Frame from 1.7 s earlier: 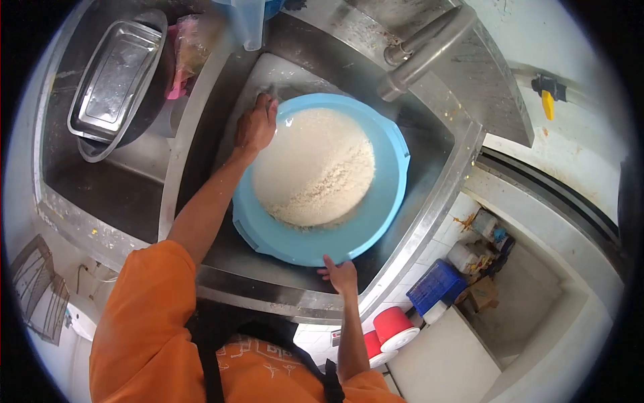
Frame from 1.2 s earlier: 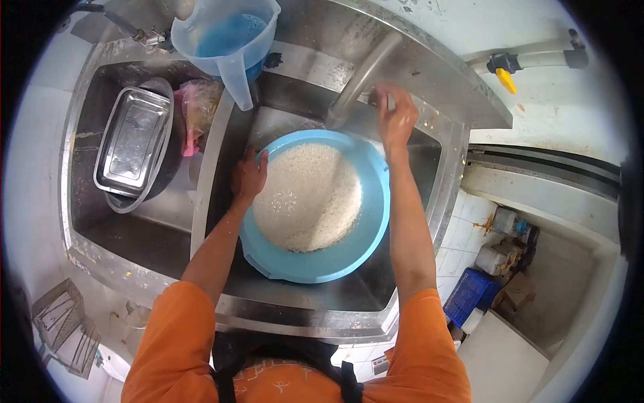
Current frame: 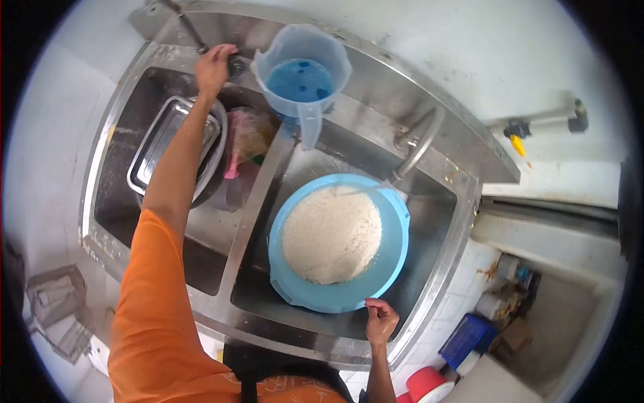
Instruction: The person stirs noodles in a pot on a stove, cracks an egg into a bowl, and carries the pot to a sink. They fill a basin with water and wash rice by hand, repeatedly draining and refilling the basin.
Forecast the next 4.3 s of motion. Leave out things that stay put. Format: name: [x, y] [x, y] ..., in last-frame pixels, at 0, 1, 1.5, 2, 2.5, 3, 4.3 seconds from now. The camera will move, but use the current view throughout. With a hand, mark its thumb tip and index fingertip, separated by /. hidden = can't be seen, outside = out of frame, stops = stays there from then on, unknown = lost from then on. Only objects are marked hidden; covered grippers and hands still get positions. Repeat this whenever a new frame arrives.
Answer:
left hand: [228, 48]/[231, 47] [281, 233]/[272, 227] [278, 235]/[268, 226] [280, 233]/[269, 225] [280, 233]/[270, 227] [279, 235]/[268, 229] [289, 211]/[279, 205]
right hand: [374, 304]/[369, 301] [343, 201]/[352, 190] [325, 242]/[328, 238] [295, 251]/[303, 242] [321, 229]/[324, 213] [318, 212]/[328, 204] [334, 169]/[325, 170]

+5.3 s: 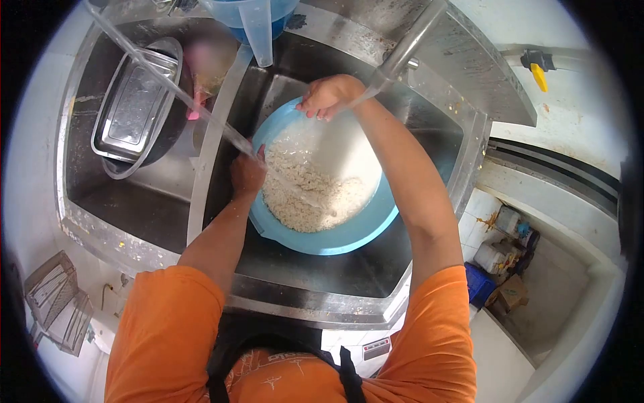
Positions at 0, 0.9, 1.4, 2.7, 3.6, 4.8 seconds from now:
right hand: [295, 111]/[307, 116] [340, 110]/[328, 110] [293, 169]/[297, 165] [339, 153]/[363, 141] [325, 206]/[342, 191] [289, 185]/[290, 170]

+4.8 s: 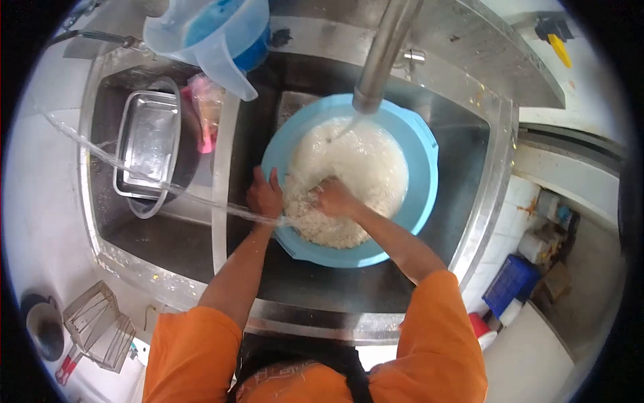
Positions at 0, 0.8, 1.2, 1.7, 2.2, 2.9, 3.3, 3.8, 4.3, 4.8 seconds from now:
right hand: [313, 205]/[313, 188] [313, 193]/[321, 173] [365, 172]/[380, 177] [322, 221]/[332, 198] [342, 190]/[349, 187] [308, 135]/[317, 130] [306, 211]/[310, 193] [327, 155]/[340, 134] [357, 226]/[371, 194] [329, 163]/[335, 155]

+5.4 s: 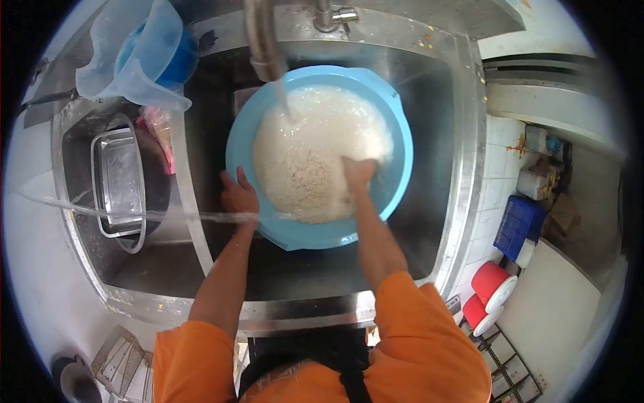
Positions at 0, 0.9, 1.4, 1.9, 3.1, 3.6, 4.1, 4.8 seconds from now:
right hand: [342, 158]/[362, 157] [325, 122]/[334, 100] [282, 185]/[279, 167] [332, 147]/[350, 143] [314, 191]/[304, 168] [278, 146]/[283, 129] [332, 196]/[339, 171] [282, 191]/[280, 171]

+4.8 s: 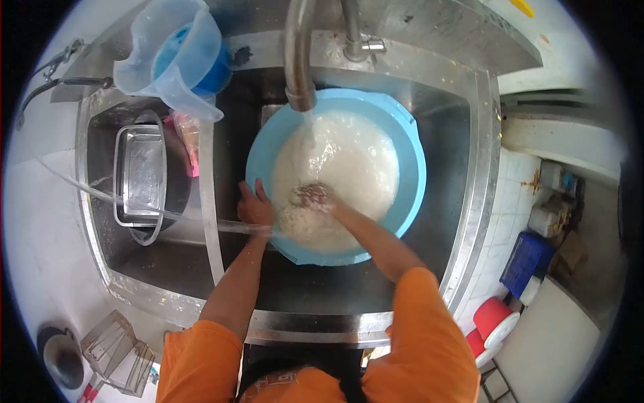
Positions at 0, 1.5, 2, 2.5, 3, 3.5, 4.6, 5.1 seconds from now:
light blue plastic basin: [336, 176] [339, 178] [339, 195] [336, 186] stops
left hand: [261, 181]/[245, 183] [259, 183]/[248, 189] [266, 189]/[255, 192] [262, 184]/[251, 185] stops

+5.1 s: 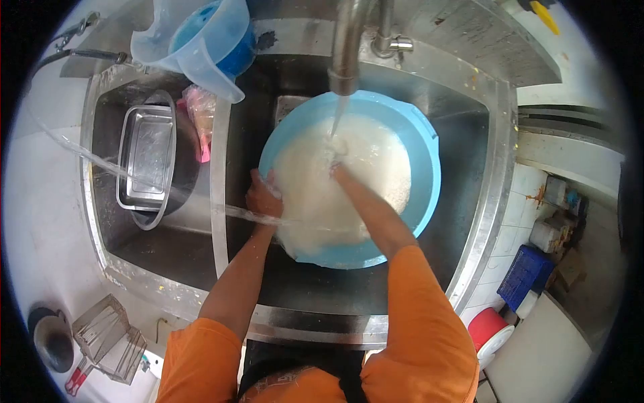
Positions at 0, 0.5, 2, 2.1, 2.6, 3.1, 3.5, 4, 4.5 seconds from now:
light blue plastic basin: [349, 179] [351, 180] [348, 176] [348, 177] [348, 178] [345, 177] [345, 177] [350, 174] [361, 214]
left hand: [273, 173]/[261, 175] [274, 171]/[262, 176] [271, 168]/[260, 172] [271, 169]/[259, 171] [272, 169]/[259, 167] [144, 95]/[147, 93] [146, 54]/[149, 64] [175, 92]/[175, 105] [308, 148]/[300, 141]
right hand: [313, 171]/[319, 154] [340, 209]/[344, 193] [335, 134]/[321, 135] [338, 155]/[323, 155] [348, 142]/[349, 125] [413, 55]/[407, 33] [432, 157]/[443, 154] [385, 240]/[398, 241] [404, 283]/[415, 279]

